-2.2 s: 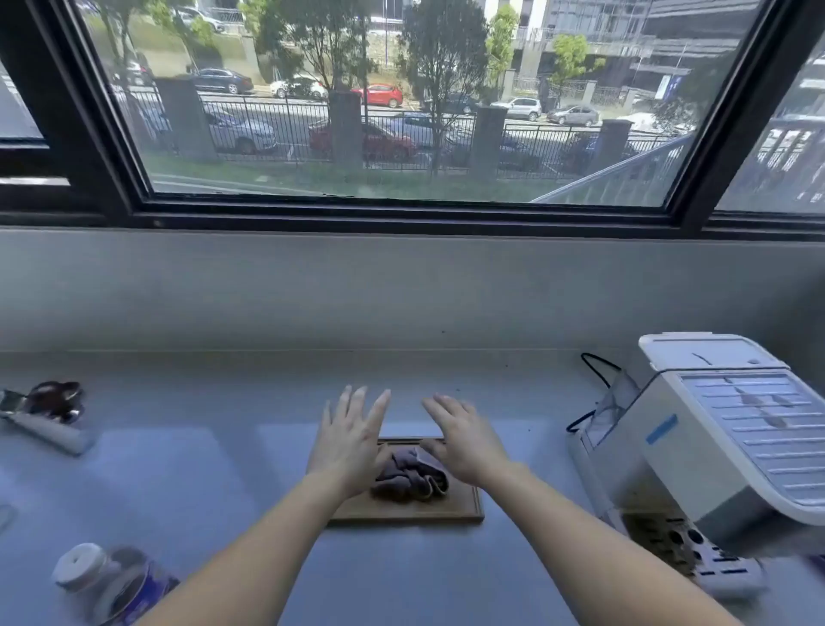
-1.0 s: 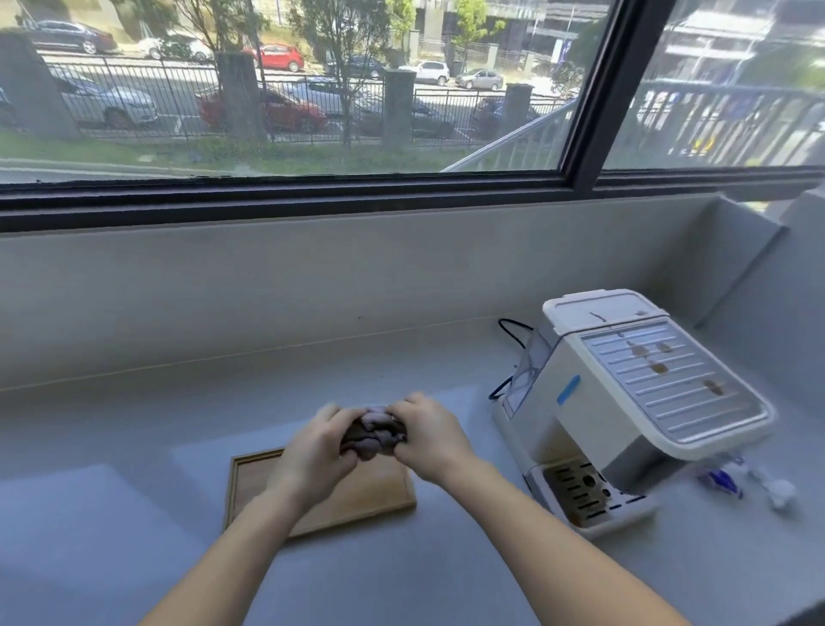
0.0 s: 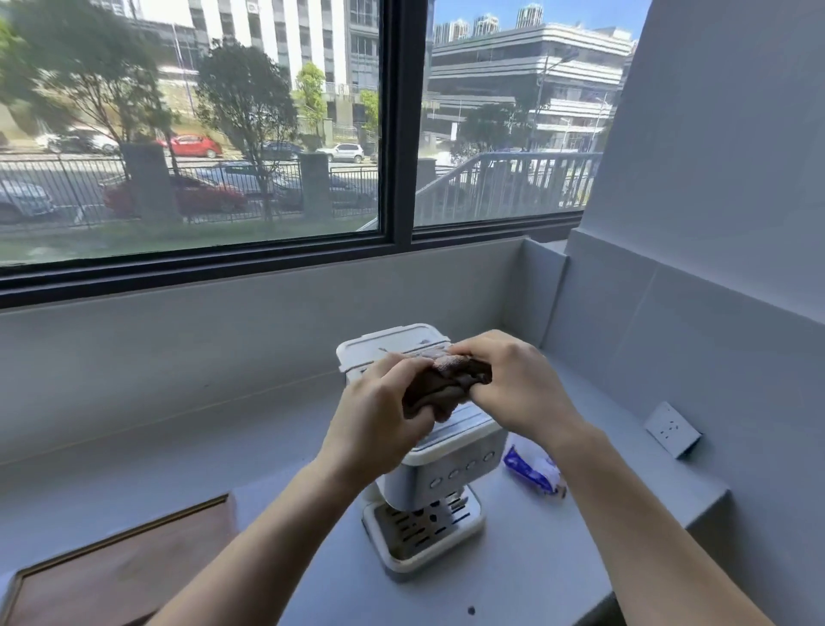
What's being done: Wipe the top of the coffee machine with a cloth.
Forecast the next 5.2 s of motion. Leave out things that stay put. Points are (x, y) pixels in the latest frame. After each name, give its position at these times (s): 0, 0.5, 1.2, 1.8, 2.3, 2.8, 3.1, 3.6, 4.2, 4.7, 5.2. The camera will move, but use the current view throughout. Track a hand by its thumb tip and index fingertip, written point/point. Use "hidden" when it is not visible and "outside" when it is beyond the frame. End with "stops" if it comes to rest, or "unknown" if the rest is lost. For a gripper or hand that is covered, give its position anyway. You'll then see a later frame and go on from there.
gray-brown cloth: (445, 383) (477, 413) (469, 401) (466, 394) (454, 397) (462, 393) (451, 396) (455, 392) (448, 410) (436, 383) (413, 386)
left hand: (424, 411)/(432, 363) (435, 418)/(409, 386) (417, 425)/(420, 428) (418, 428)/(419, 428) (417, 430)/(418, 427) (418, 430)/(419, 427) (417, 430)/(419, 427) (414, 427)/(418, 425) (416, 428)/(419, 425) (413, 434)/(413, 432) (415, 434)/(414, 431)
right hand: (478, 389)/(446, 352) (471, 398)/(463, 357) (462, 405)/(464, 396) (453, 396)/(455, 389) (445, 395)/(441, 382) (455, 386)/(447, 381) (445, 395)/(437, 381) (445, 387)/(441, 376) (439, 413)/(422, 395) (428, 379)/(423, 369) (402, 389)/(394, 377)

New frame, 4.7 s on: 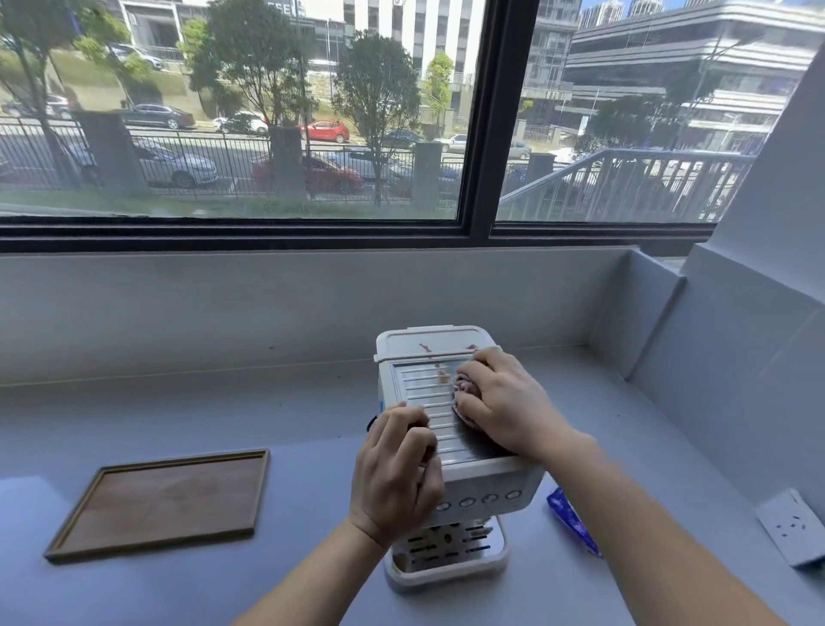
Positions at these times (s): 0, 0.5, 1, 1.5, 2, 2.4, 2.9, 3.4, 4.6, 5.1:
gray-brown cloth: (465, 396) (437, 394) (443, 402) (442, 388) (449, 384) (444, 350) (486, 339) (495, 339) (436, 408) (439, 460)
left hand: (427, 446)/(428, 444) (428, 447)/(429, 443) (430, 452)/(429, 443) (442, 433)/(430, 400) (463, 399)/(458, 373) (435, 357)/(435, 355) (474, 349)/(491, 346) (488, 345)/(495, 344) (442, 403)/(442, 392) (417, 372)/(438, 364)
right hand: (460, 389)/(459, 377) (428, 394)/(425, 378) (432, 402)/(427, 368) (443, 397)/(453, 342) (481, 412)/(485, 367) (483, 404)/(483, 404) (477, 399)/(481, 403) (476, 398)/(474, 396) (444, 379)/(436, 354) (432, 486)/(426, 445)

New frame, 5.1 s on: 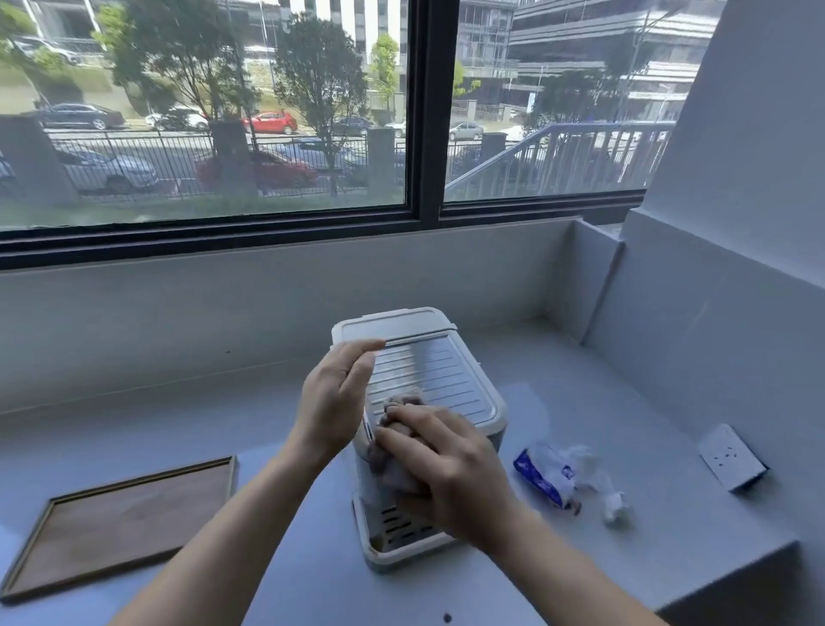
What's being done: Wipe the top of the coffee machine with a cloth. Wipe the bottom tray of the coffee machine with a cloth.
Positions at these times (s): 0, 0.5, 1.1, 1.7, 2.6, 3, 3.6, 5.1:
gray-brown cloth: (396, 439) (499, 399) (468, 386) (511, 487) (474, 604) (488, 502) (459, 517) (455, 491)
left hand: (367, 356)/(388, 346) (388, 379)/(386, 356) (383, 382)/(386, 365) (376, 380)/(380, 365) (374, 564)/(338, 534) (399, 559)/(353, 519) stops
right hand: (391, 464)/(381, 426) (495, 384)/(480, 365) (463, 370)/(453, 361) (504, 463)/(508, 437) (465, 598)/(463, 574) (482, 492)/(481, 477) (457, 518)/(453, 489) (452, 483)/(451, 467)

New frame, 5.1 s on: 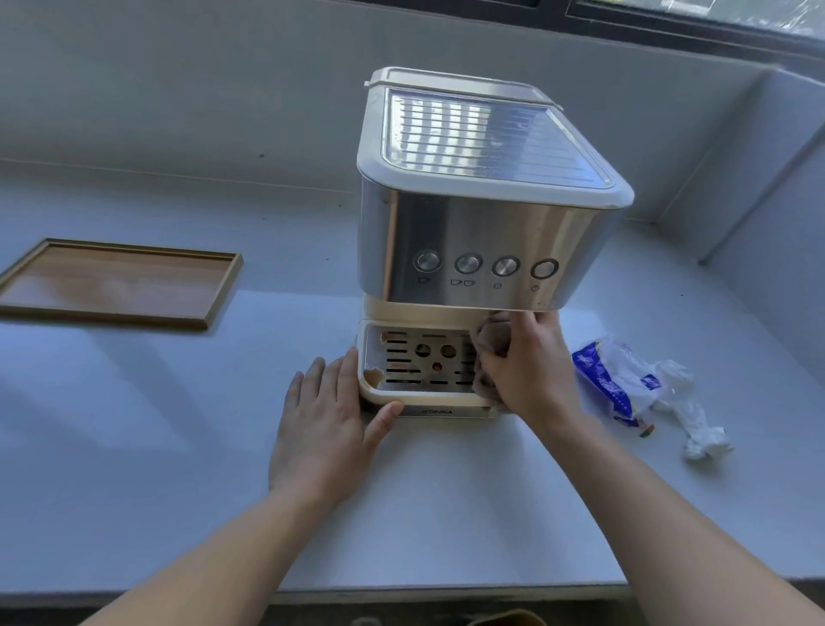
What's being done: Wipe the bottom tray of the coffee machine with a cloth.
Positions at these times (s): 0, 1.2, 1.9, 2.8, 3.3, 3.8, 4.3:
gray-brown cloth: (489, 354) (429, 366) (443, 360) (440, 349) (436, 341) (439, 357) (402, 380)
right hand: (487, 344)/(492, 322) (430, 376)/(423, 365) (434, 370)/(428, 357) (447, 362)/(431, 359) (443, 344)/(430, 347) (438, 372)/(428, 358) (400, 397)/(390, 382)

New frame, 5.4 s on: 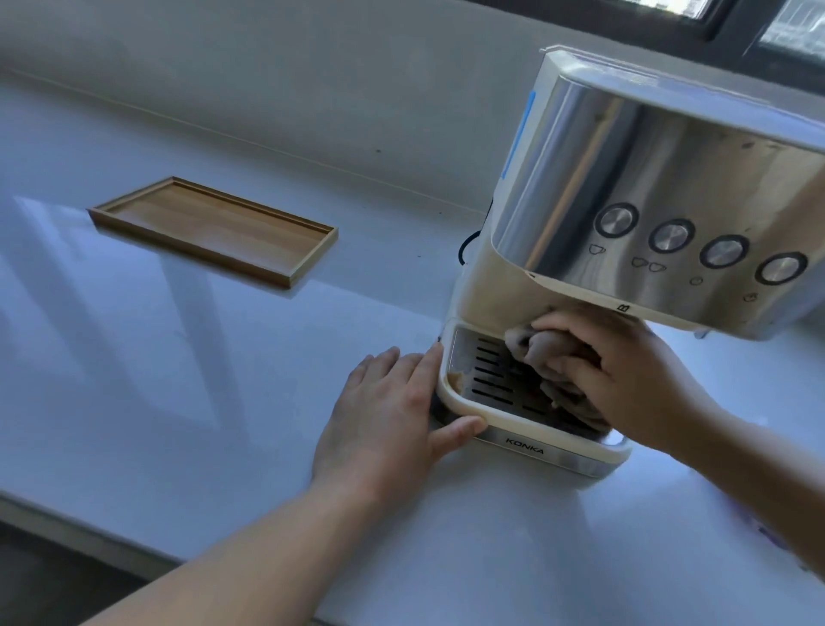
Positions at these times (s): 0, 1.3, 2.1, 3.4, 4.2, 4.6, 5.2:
gray-brown cloth: (550, 359) (543, 363) (510, 332) (470, 322) (568, 370) (550, 353) (464, 321)
right hand: (551, 360)/(532, 343) (531, 376)/(528, 360) (516, 330)/(506, 329) (478, 325)/(463, 310) (568, 348)/(581, 320) (550, 379)/(540, 347) (491, 329)/(464, 310)

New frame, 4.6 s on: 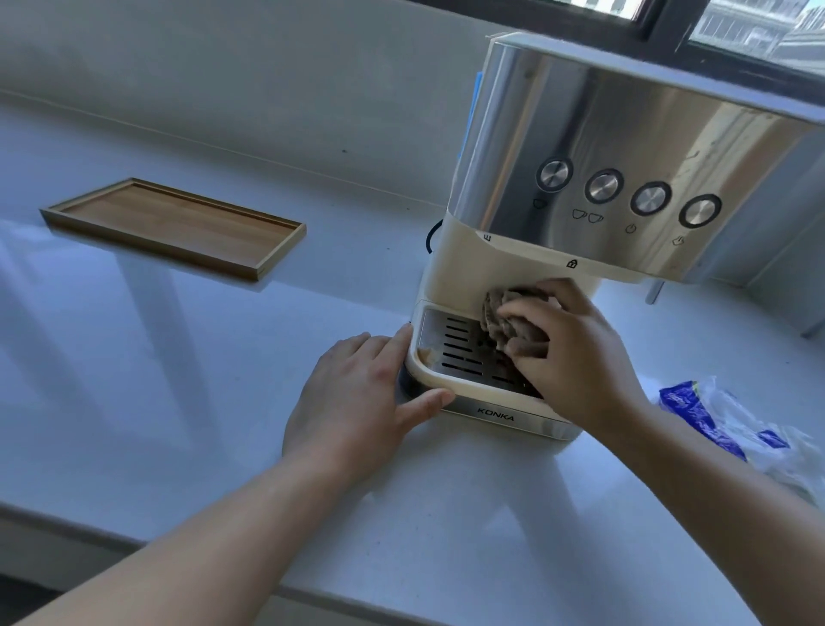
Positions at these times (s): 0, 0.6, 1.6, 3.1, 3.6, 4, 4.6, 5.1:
gray-brown cloth: (516, 325) (432, 299) (474, 353) (475, 345) (455, 361) (432, 291) (423, 390) (631, 408)
left hand: (447, 385)/(411, 317) (447, 384)/(413, 318) (449, 385)/(414, 320) (482, 350)/(487, 342) (465, 370)/(477, 362) (446, 296)/(448, 291) (479, 420)/(482, 413) (647, 405)/(644, 364)
right hand: (517, 351)/(505, 320) (458, 306)/(432, 289) (479, 363)/(464, 346) (529, 408)/(566, 347) (527, 412)/(565, 350) (526, 412)/(563, 354) (529, 414)/(565, 350) (610, 419)/(623, 355)

